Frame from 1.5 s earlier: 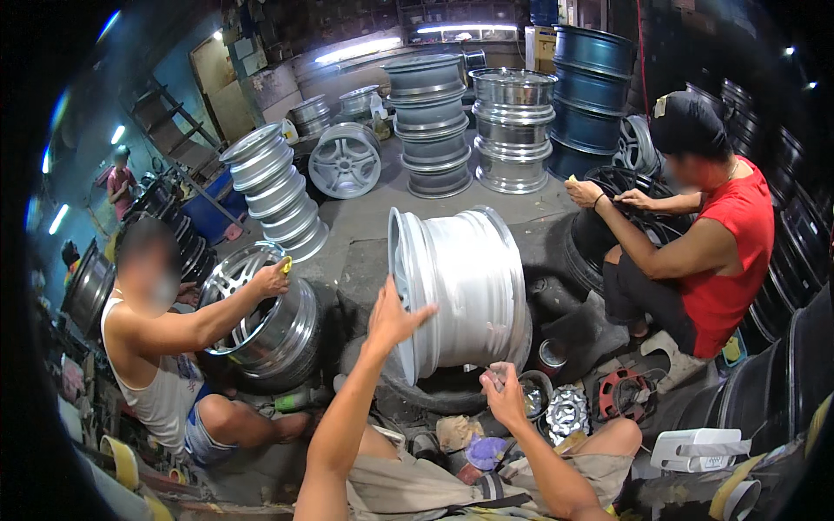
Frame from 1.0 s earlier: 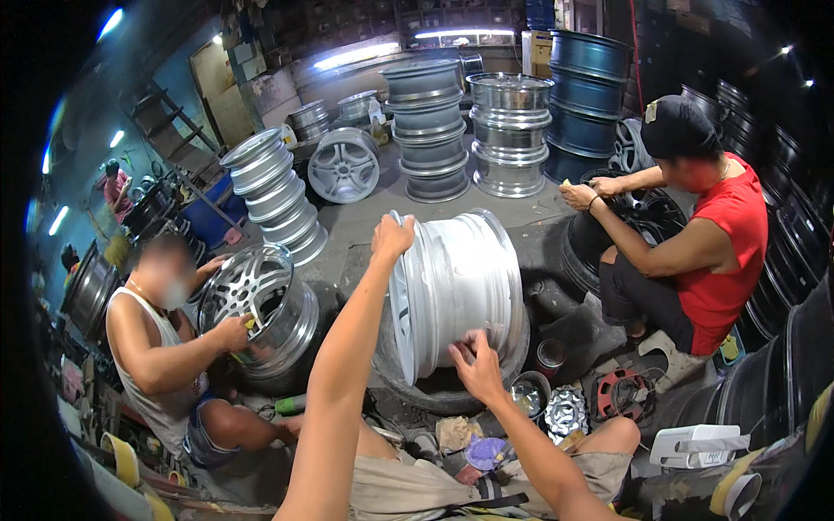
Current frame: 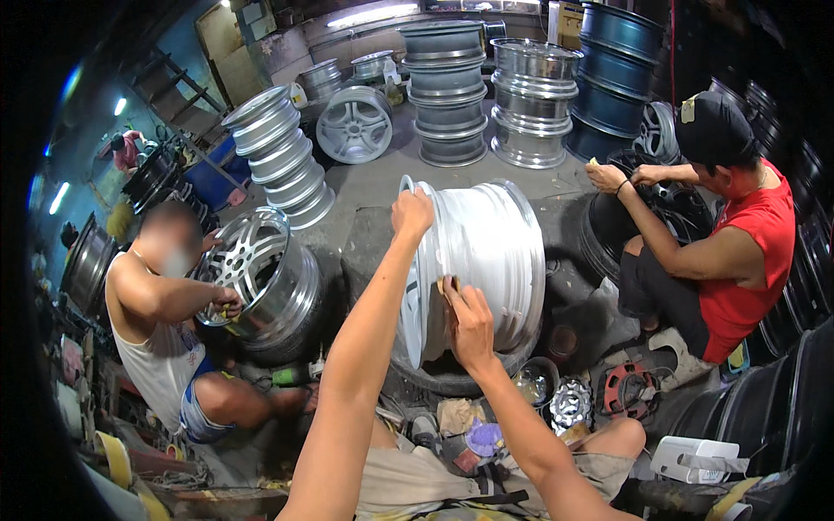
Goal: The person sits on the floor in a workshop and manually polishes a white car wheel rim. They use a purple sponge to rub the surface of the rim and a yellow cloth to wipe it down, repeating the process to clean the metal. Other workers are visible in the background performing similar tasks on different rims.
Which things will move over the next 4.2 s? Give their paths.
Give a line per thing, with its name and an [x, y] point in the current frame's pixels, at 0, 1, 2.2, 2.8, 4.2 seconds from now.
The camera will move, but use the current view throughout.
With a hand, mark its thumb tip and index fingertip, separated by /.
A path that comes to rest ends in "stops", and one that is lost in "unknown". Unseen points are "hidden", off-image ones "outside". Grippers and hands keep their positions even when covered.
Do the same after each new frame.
small tan sanding piece: [448, 283] [454, 257] [453, 258] [453, 280] [446, 317]
right hand: [453, 295]/[447, 270] [452, 283]/[449, 261] [444, 274]/[442, 254] [442, 288]/[442, 270] [450, 332]/[446, 316]

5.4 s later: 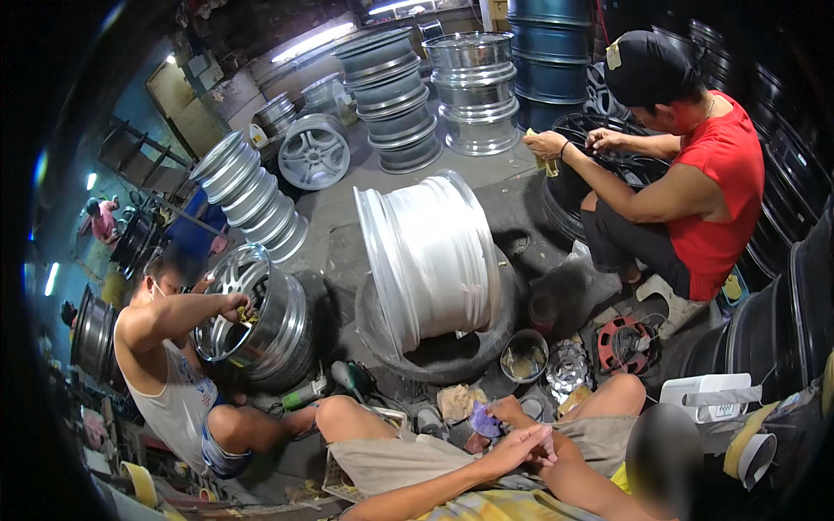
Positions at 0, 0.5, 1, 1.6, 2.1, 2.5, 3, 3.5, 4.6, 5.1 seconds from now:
small tan sanding piece: hidden hidden hidden [403, 260] [392, 240] [395, 258] [396, 242] [396, 259] [393, 234] [399, 254]
left hand: [544, 428]/[550, 447] [462, 325]/[457, 310] [424, 307]/[397, 270] [366, 191]/[367, 203] [374, 192]/[376, 204] [375, 194]/[377, 204] [380, 193]/[382, 203] [376, 195]/[376, 205] stops
right hand: [484, 409]/[489, 410] [490, 411]/[497, 409] [482, 402]/[490, 400] [404, 270]/[403, 256] [399, 255]/[389, 239] [401, 269]/[391, 251] [403, 256]/[394, 240] [404, 274]/[397, 260] [399, 250]/[391, 235] [404, 267]/[400, 253]

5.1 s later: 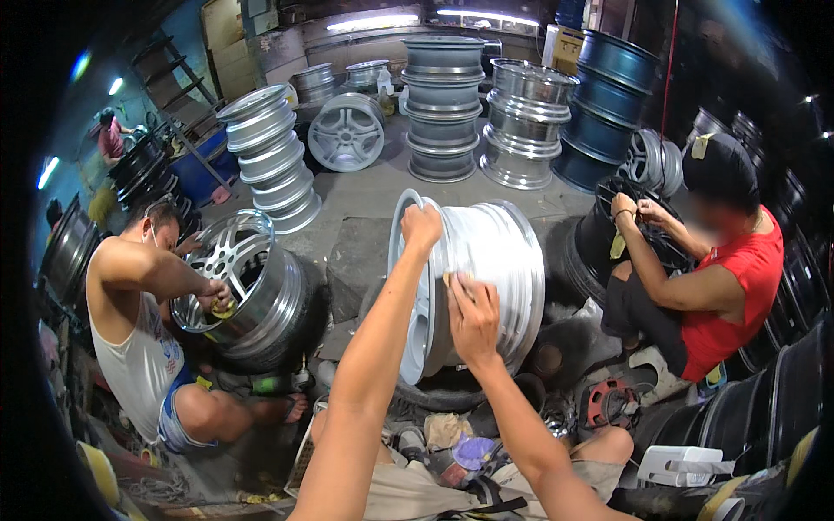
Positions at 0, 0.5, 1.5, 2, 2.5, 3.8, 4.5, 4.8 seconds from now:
small tan sanding piece: [453, 277] [450, 258] hidden hidden hidden hidden hidden hidden
yellowish beige wiping cloth: [447, 430] [447, 430] [447, 430] [447, 430] [442, 429] [463, 418] [475, 365] [455, 201]
left hand: [427, 203]/[421, 212] [426, 202]/[423, 211] [426, 201]/[400, 203] [437, 205]/[417, 210] [423, 394]/[388, 367] [451, 389]/[448, 395] [439, 364]/[449, 342] [440, 198]/[455, 186]
right hand: [454, 293]/[455, 277] [448, 273]/[447, 256] [479, 437]/[480, 437] [470, 445]/[471, 441] [451, 436]/[455, 427] [439, 440]/[436, 422] [457, 434]/[456, 432] [451, 439]/[451, 429]

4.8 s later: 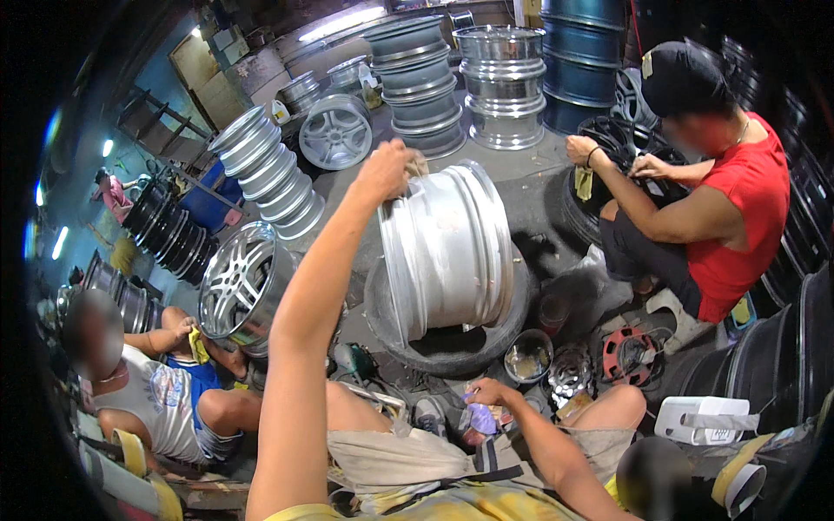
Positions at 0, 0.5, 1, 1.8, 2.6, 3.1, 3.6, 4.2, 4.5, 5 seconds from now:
purple sanding sponge: [481, 413] [482, 416] [479, 391] [479, 337] [471, 335] [461, 288] [435, 232] [440, 241] [444, 263] [430, 232]
yellowish beige wiping cloth: [409, 171] [442, 306] [410, 205] [463, 421] stops
left hand: [403, 171]/[416, 158] [429, 332]/[433, 325] [408, 236]/[416, 218] [467, 362]/[465, 344] [454, 335]/[458, 341] [410, 251]/[406, 257] [398, 203]/[409, 227] stops
right hand: [465, 404]/[467, 394] [469, 405]/[474, 391] [476, 394]/[476, 389] [476, 338]/[479, 337] [466, 332]/[468, 325] [452, 276]/[458, 276] [424, 225]/[435, 235] [426, 232]/[440, 246] [429, 246]/[443, 259] [418, 224]/[435, 233]

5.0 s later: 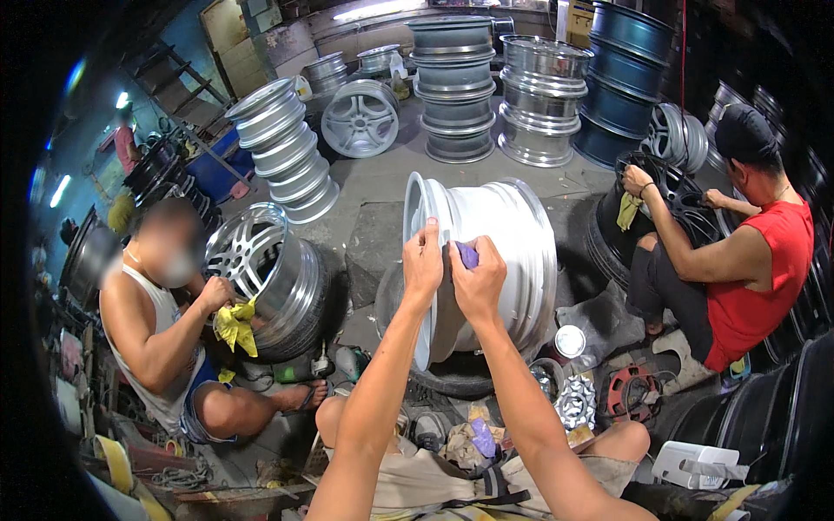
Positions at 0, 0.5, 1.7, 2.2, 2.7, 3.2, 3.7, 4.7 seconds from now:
purple sanding sponge: [467, 255] [470, 277] [461, 268] [464, 272] [471, 273] [475, 274] [466, 265] [469, 243]
right hand: [454, 245]/[471, 256] [458, 268]/[475, 278] [450, 260]/[468, 269] [450, 263]/[469, 272] [457, 261]/[469, 281] [459, 262]/[474, 281] [454, 252]/[467, 271] [457, 228]/[470, 248]

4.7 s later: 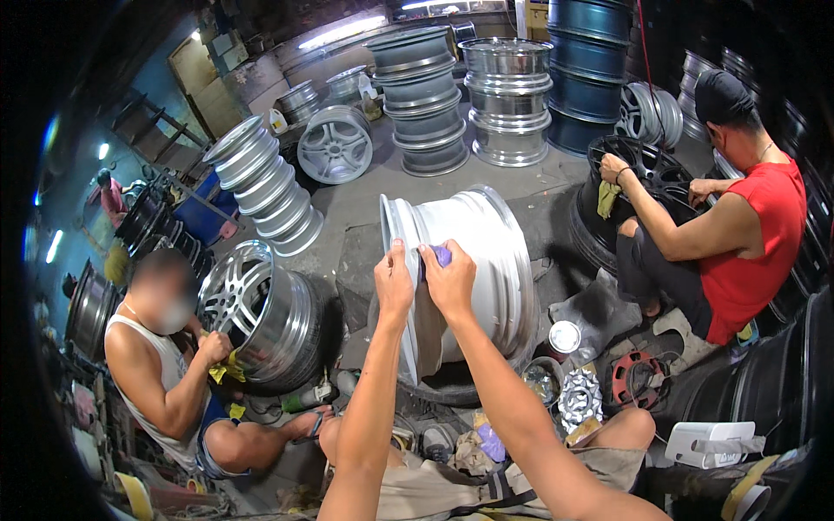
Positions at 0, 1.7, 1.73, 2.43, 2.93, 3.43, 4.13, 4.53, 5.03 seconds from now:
purple sanding sponge: [439, 257] [443, 275] [443, 277] [444, 308] [438, 268] [464, 336] [435, 272] [426, 279] [433, 275]
left hand: [397, 240]/[407, 267] [394, 241]/[405, 269] [394, 242]/[405, 269] [392, 244]/[402, 271] [391, 244]/[399, 271] [403, 251]/[396, 263] [384, 222]/[393, 247] stops
right hand: [425, 244]/[441, 261] [430, 271]/[449, 289] [430, 273]/[448, 291] [431, 286]/[446, 304] [425, 262]/[441, 276] [451, 325]/[461, 330] [431, 277]/[434, 272] stops

